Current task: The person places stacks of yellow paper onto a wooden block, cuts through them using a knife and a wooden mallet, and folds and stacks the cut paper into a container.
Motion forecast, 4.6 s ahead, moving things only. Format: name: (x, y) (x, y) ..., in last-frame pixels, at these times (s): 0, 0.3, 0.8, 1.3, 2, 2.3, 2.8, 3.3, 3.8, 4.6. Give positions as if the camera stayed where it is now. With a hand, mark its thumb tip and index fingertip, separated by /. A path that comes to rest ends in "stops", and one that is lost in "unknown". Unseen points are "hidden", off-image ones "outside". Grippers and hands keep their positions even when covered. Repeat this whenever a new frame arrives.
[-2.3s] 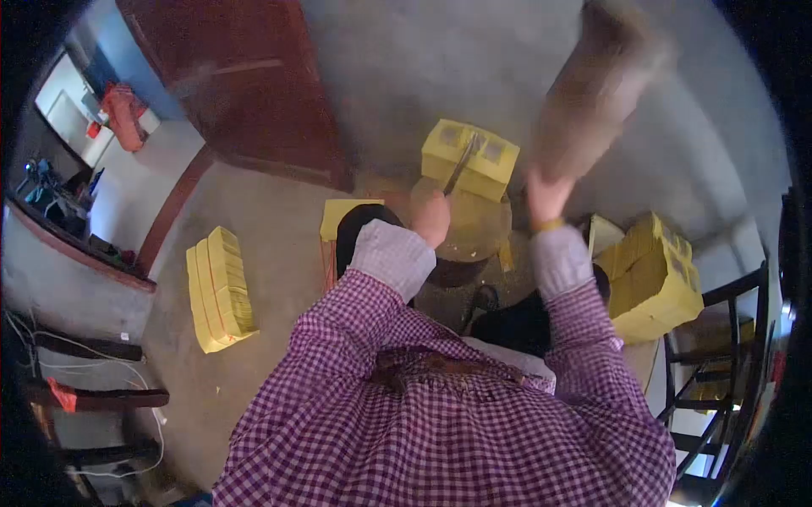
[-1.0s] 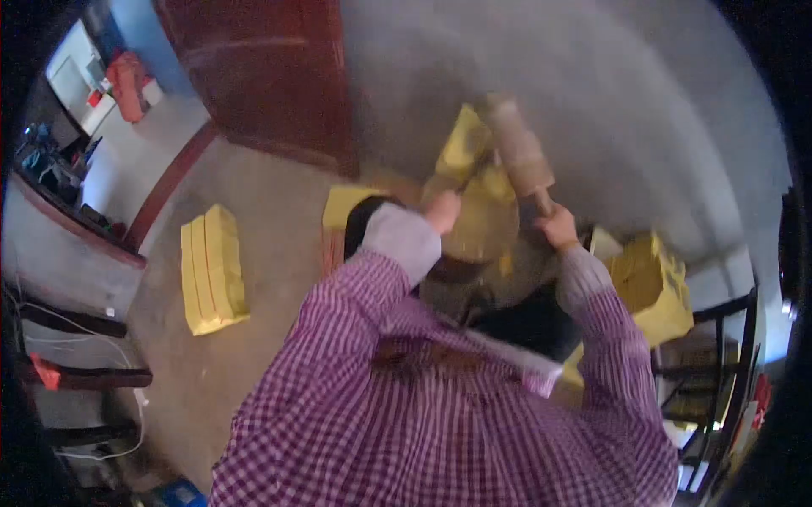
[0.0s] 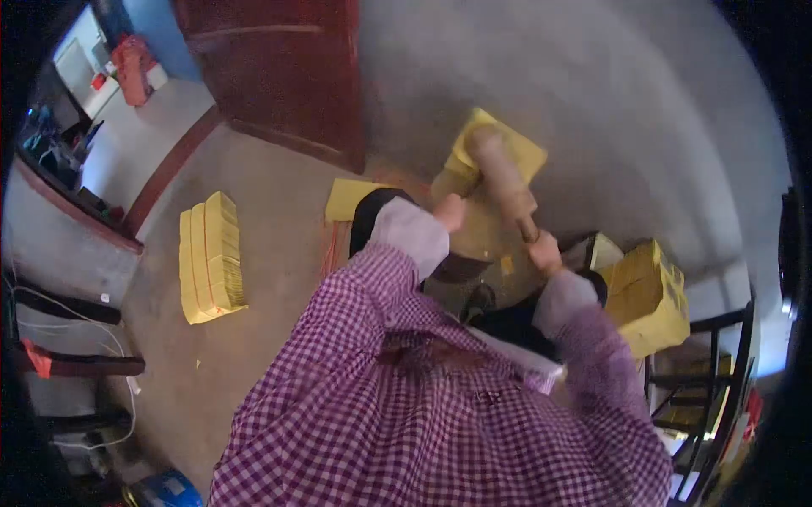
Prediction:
wooden mallet: (505, 180) (602, 71) (557, 102) (526, 152) (478, 201) (450, 234) (493, 301) (483, 295) (475, 290) (475, 290)
dark metal cleaver: (472, 185) (479, 182) (475, 190) (475, 189) (443, 230) (473, 191) (477, 189) (479, 188) (480, 178) (476, 210)
left hand: (464, 195)/(454, 200) (470, 201)/(461, 210) (466, 208)/(457, 216) (461, 216)/(456, 216) (443, 253)/(442, 241) (437, 246)/(441, 242) (465, 209)/(462, 202) (465, 208)/(458, 210) (466, 203)/(462, 205) (447, 218)/(447, 209)
right hand: (526, 237)/(537, 217) (589, 146)/(598, 151) (562, 187)/(568, 186) (536, 223)/(537, 215) (489, 289)/(491, 275) (477, 311)/(480, 295) (540, 328)/(549, 312) (469, 288)/(474, 287) (503, 182)/(512, 154) (546, 167)/(521, 167)

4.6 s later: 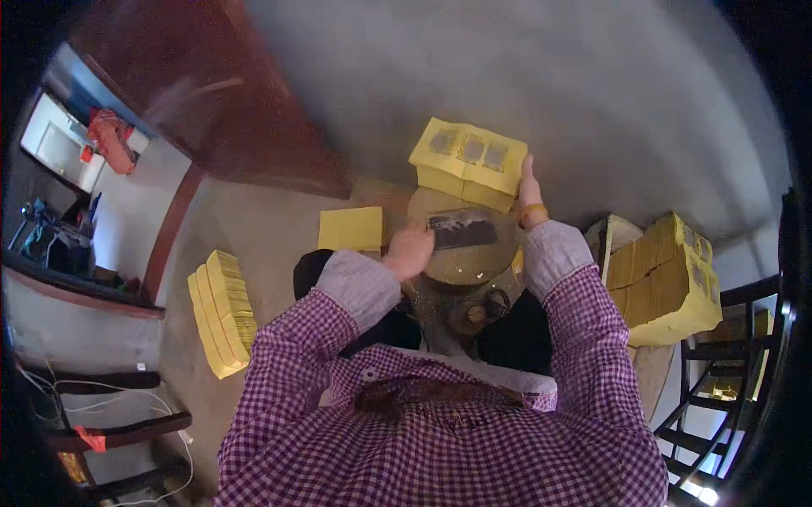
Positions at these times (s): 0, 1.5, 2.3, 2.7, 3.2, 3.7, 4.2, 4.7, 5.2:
dark metal cleaver: (455, 231) (451, 234) (451, 234) (451, 234) (451, 234) (451, 234) (455, 235) (444, 184) (452, 184)
stack of yellow paper with foil squares: (468, 164) (469, 156) (453, 186) (468, 164) stops
left hand: (427, 245)/(426, 234) (423, 151)/(420, 150) (415, 198)/(454, 152) (428, 159)/(426, 146) (429, 129)/(445, 141) (410, 140)/(430, 153) (425, 256)/(414, 231) (428, 226)/(424, 214) (432, 222)/(429, 209)
right hand: (530, 158)/(504, 162) (500, 161)/(492, 169) (504, 140)/(494, 135) (548, 161)/(507, 162) (522, 160)/(495, 161) (517, 164)/(499, 166) (484, 175)/(492, 147) (484, 182)/(494, 154) (484, 182)/(494, 156)

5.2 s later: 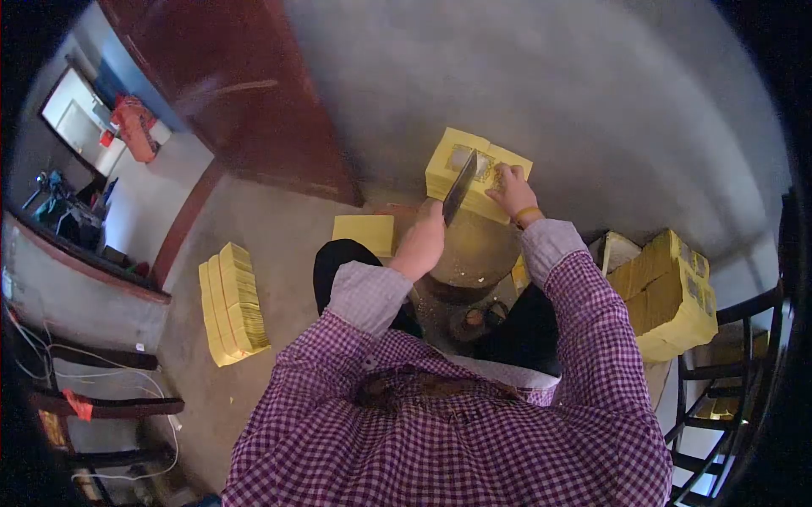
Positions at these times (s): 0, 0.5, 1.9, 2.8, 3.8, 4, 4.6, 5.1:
wooden mallet: (471, 319) (462, 315) (524, 171) (684, 101) (592, 2) (520, 177) (477, 199) (497, 175)
dark metal cleaver: (459, 189) (460, 191) (469, 187) (466, 191) (467, 196) (467, 193) (460, 214) (461, 209)
left hand: (439, 219)/(438, 209) (443, 223)/(436, 226) (453, 221)/(446, 225) (452, 225)/(447, 237) (455, 229)/(447, 239) (451, 227)/(444, 237) (454, 243)/(447, 244) (454, 234)/(443, 242)
right hand: (489, 192)/(499, 168) (455, 291)/(464, 279) (536, 238)/(544, 225) (560, 122)/(566, 121) (551, 129)/(561, 137) (523, 238)/(528, 223) (512, 246)/(517, 236) (510, 235)/(516, 234)

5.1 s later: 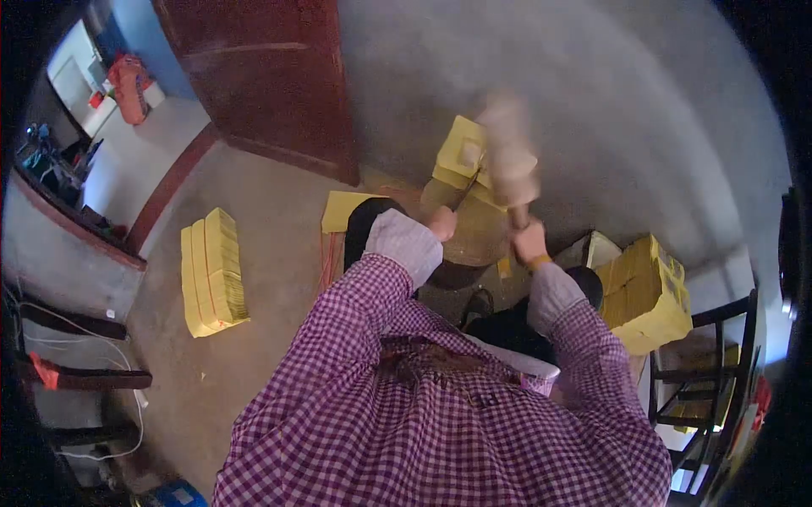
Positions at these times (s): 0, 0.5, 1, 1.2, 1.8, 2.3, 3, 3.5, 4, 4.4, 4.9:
wooden mallet: (511, 160) (484, 178) (437, 232) (458, 225) (461, 265) (463, 298) (463, 298) (463, 298) hidden hidden hidden
dark metal cleaver: (464, 193) (449, 214) (466, 192) (470, 188) (463, 199) (461, 201) (450, 194) (458, 216) stops
stack of yellow paper with foil squares: (480, 161) (480, 161) (480, 161) (480, 161) (480, 161) (480, 161) (480, 161) (480, 161) (482, 162) (485, 155) (493, 224)
left hand: (460, 213)/(447, 221) (440, 241)/(432, 230) (430, 268)/(430, 253) (422, 263)/(426, 255) (449, 222)/(441, 218) (451, 222)/(446, 220) (436, 214)/(431, 208) (427, 216)/(432, 205) (447, 137)/(438, 139) (459, 138)/(462, 154) (430, 249)/(428, 198)
right hand: (517, 215)/(522, 215) (503, 246)/(508, 243) (472, 305)/(477, 290) (483, 309)/(492, 299) (477, 322)/(485, 318) (481, 198)/(493, 171) (497, 178)/(498, 155) (498, 184)/(499, 158) (511, 166)/(504, 174) (516, 163)/(502, 173) (520, 278)/(519, 246)

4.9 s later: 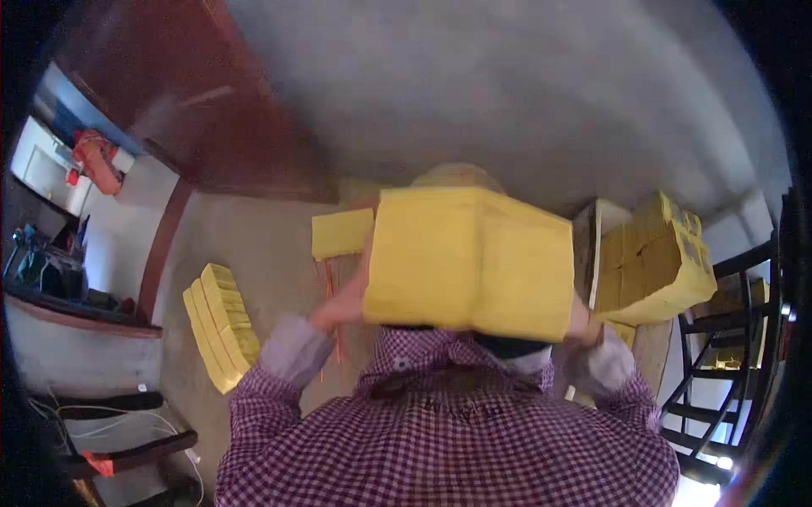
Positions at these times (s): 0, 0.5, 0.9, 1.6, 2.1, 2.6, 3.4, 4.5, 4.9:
stack of yellow paper with foil squares: (469, 262) (462, 372) (463, 373) (463, 380) (460, 384) (459, 381) (456, 390) (458, 384) (450, 377)
left hand: (406, 299)/(394, 235) (400, 373)/(394, 324) (388, 320)/(396, 290) (444, 360)/(440, 340) (467, 341)/(453, 321) (457, 340)/(446, 328) (472, 339)/(484, 283) (422, 259)/(436, 250) (374, 295)/(378, 277)
right hand: (514, 310)/(507, 273) (530, 384)/(525, 329) (565, 332)/(518, 312) (516, 341)/(513, 337) (476, 337)/(480, 318) (480, 333)/(481, 326) (476, 329)/(472, 304) (515, 265)/(493, 233) (497, 368)/(471, 332)

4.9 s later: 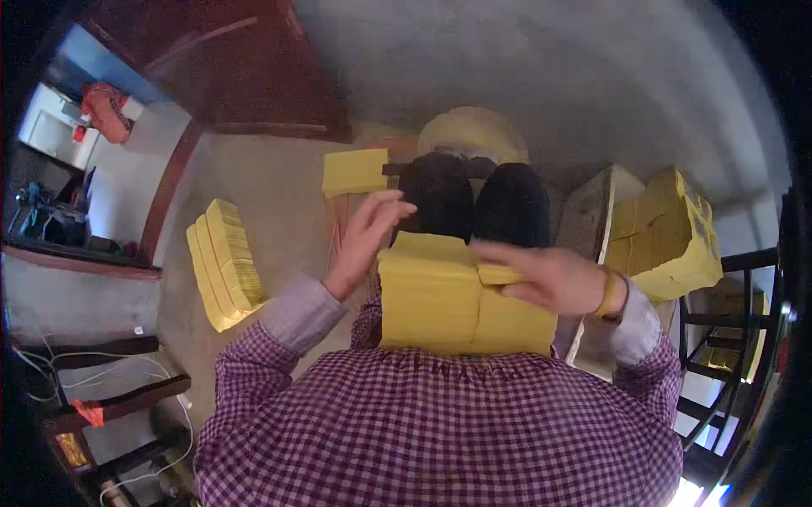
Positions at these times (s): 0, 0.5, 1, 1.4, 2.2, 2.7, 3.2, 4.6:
stack of yellow paper with foil squares: (464, 298) (471, 295) (472, 293) (473, 298) (566, 241) (602, 268) hidden hidden
left hand: (391, 205)/(395, 191) (404, 230)/(413, 212) (436, 252)/(442, 221) (376, 317)/(378, 272) (596, 202)/(589, 157) (652, 229)/(661, 197) (751, 335)/(762, 361) (733, 315)/(747, 311)
right hand: (517, 287)/(491, 247) (580, 246)/(542, 234) (532, 267)/(528, 250) (460, 236)/(459, 202) (616, 224)/(595, 206) (630, 294)/(615, 269) unknown

